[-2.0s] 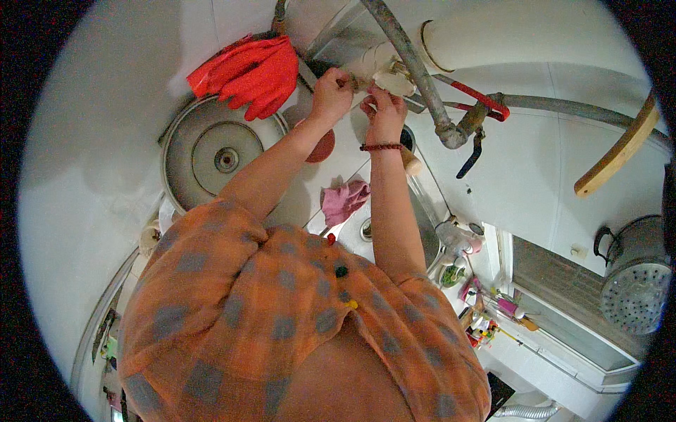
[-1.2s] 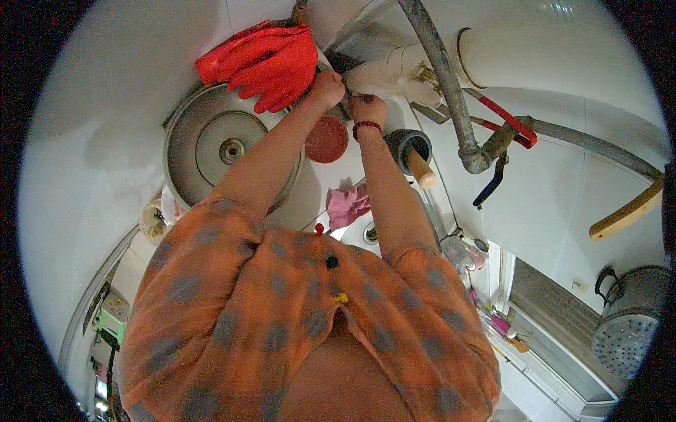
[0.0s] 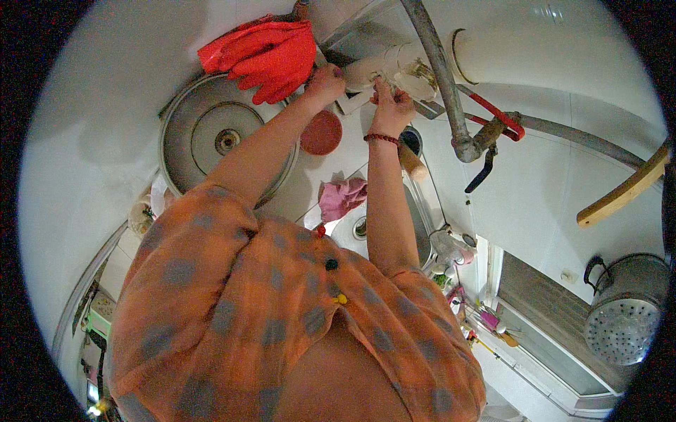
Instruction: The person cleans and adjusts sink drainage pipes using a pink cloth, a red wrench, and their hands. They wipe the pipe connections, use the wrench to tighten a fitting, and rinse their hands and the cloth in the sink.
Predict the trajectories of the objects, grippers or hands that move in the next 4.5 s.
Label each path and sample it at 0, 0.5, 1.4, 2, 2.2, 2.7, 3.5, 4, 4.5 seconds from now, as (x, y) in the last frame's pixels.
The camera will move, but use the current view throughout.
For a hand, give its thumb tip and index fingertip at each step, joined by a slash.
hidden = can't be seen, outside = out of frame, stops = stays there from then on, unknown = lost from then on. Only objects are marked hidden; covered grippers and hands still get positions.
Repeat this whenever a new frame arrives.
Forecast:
dirty white wipe: (361, 87) (365, 78) (386, 75) (392, 81) (391, 80) (386, 66) (398, 51) stops
left hand: (337, 80)/(337, 78) (356, 78)/(353, 74) (383, 71)/(379, 69) (390, 82)/(385, 80) (385, 76)/(380, 74) (389, 49)/(382, 45) (398, 41)/(395, 40) (406, 41)/(404, 42) (405, 39)/(402, 41)
right hand: (376, 80)/(380, 92) (382, 78)/(385, 89) (391, 79)/(390, 79) (401, 90)/(399, 87) (397, 84)/(392, 81) (388, 78)/(382, 74) (394, 97)/(387, 93) (394, 104)/(389, 100) (390, 114)/(384, 110)

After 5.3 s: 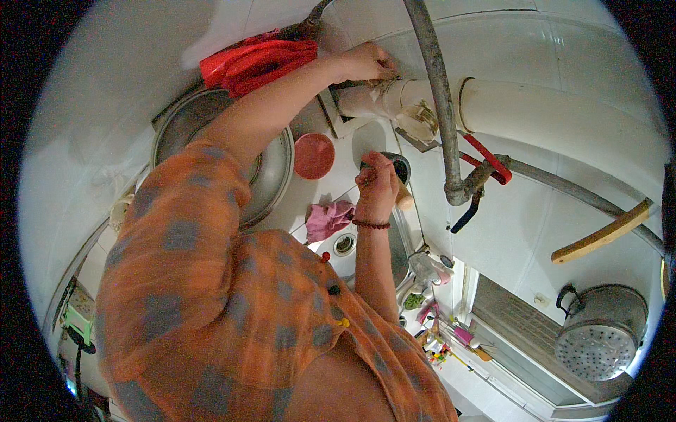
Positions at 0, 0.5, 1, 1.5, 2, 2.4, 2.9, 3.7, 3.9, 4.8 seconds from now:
left hand: (396, 77)/(392, 76) (394, 67)/(398, 66) (387, 66)/(381, 61) (399, 73)/(399, 76) (398, 74)/(393, 76) (404, 77)/(397, 81) (411, 75)/(408, 77) (399, 75)/(399, 79) (416, 79)/(414, 83) (397, 77)/(397, 79)
right hand: (383, 158)/(374, 156) (383, 159)/(375, 158) (381, 162)/(374, 160) (384, 164)/(376, 161) (375, 162)/(365, 160) (375, 163)/(363, 160) (375, 168)/(365, 164) (374, 170)/(362, 166) (374, 166)/(363, 163) (372, 177)/(362, 176)

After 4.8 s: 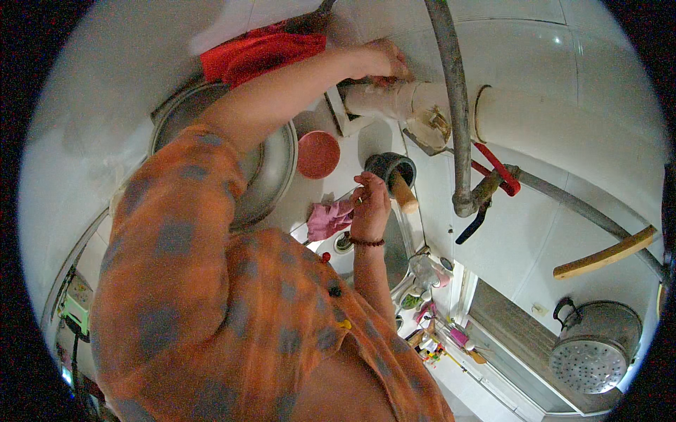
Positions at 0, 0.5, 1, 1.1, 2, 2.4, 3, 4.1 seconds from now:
dirty white wipe: (393, 81) (394, 85) (399, 79) (401, 79) (414, 83) (420, 80) (422, 74) (411, 100)
left hand: (407, 76)/(407, 77) (405, 78)/(402, 79) (412, 77)/(409, 78) (421, 81)/(417, 81) (430, 81)/(428, 81) (444, 85)/(436, 86) (438, 82)/(435, 82) (411, 99)/(411, 92)
right hand: (377, 179)/(367, 177) (375, 173)/(365, 171) (374, 182)/(364, 179) (371, 180)/(362, 177) (375, 193)/(369, 190) (379, 188)/(370, 186) (376, 187)/(368, 182) (378, 200)/(369, 194)

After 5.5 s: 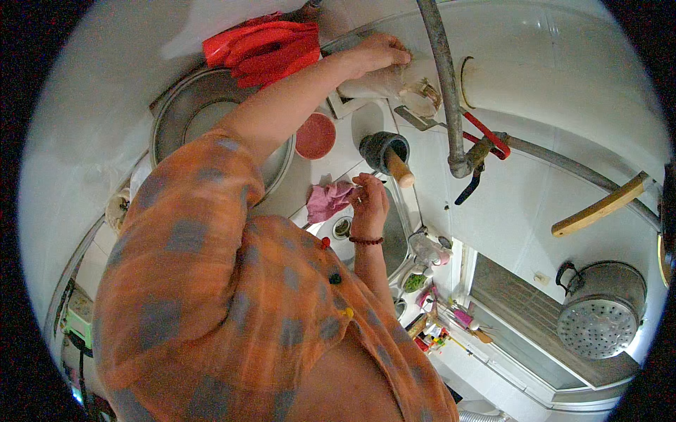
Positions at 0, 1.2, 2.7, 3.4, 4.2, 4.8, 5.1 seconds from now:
dirty white wipe: (399, 70) (395, 79) (406, 60) (407, 61) (385, 92) (361, 134) (397, 110)
left hand: (408, 63)/(404, 60) (405, 70)/(400, 64) (427, 65)/(423, 70) (426, 62)/(422, 61) (392, 90)/(394, 89) (372, 106)/(384, 120) (393, 77)/(388, 61)
right hand: (374, 181)/(364, 178) (375, 176)/(364, 172) (376, 172)/(368, 168) (373, 178)/(366, 175) (395, 152)/(387, 144) (376, 147)/(368, 143) (406, 143)/(401, 133)

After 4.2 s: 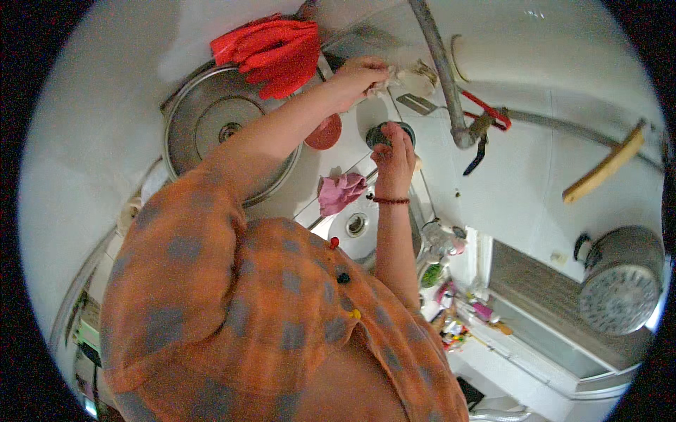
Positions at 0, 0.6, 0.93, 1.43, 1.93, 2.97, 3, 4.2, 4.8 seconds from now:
red-handled metal tongs: (468, 99) (468, 99) (468, 99) (468, 99) (468, 99) (468, 99) (468, 99) (466, 108) (557, 118)
dirty white wipe: (386, 79) (365, 117) (398, 95) (420, 83) (417, 73) (417, 73) (418, 73) (368, 131) (346, 145)
left hand: (391, 76)/(393, 76) (373, 88)/(386, 102) (390, 62)/(384, 49) (425, 68)/(416, 46) (427, 58)/(410, 37) (393, 52)/(391, 39) (386, 49)/(388, 37) (496, 112)/(502, 108) (643, 127)/(642, 121)
right hand: (401, 135)/(392, 128) (382, 131)/(373, 128) (411, 127)/(405, 118) (413, 88)/(418, 81) (406, 80)/(412, 76) (410, 74)/(408, 70) (409, 74)/(406, 71) (385, 129)/(384, 122) (361, 142)/(359, 135)

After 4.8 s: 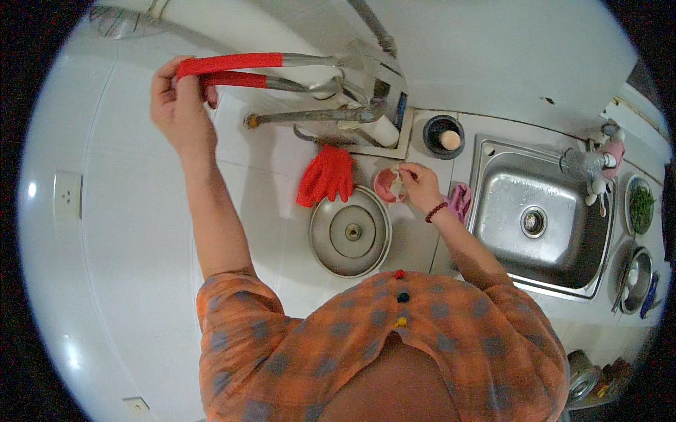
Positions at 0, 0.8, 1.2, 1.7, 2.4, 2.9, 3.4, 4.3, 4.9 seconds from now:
red-handled metal tongs: (283, 70) (200, 140) (192, 134) (241, 122) (257, 121) (286, 135) stops
dirty white wipe: (397, 184) (395, 197) (393, 197) (391, 168) (395, 148) (392, 151) (393, 115) hidden hidden
left hand: (188, 71)/(191, 58) (153, 133)/(151, 134) (142, 127)/(142, 130) (211, 110)/(207, 115) (230, 100)/(230, 97) (256, 108)/(253, 110) (354, 144)/(344, 139) (320, 111)/(320, 107) (360, 100)/(328, 91)
right hand: (403, 172)/(401, 169) (399, 191)/(398, 188) (399, 189)/(398, 187) (402, 155)/(396, 153) (404, 129)/(398, 126) (400, 133)/(396, 128) (397, 109)/(392, 107) (363, 92)/(363, 95) (367, 92)/(369, 92)

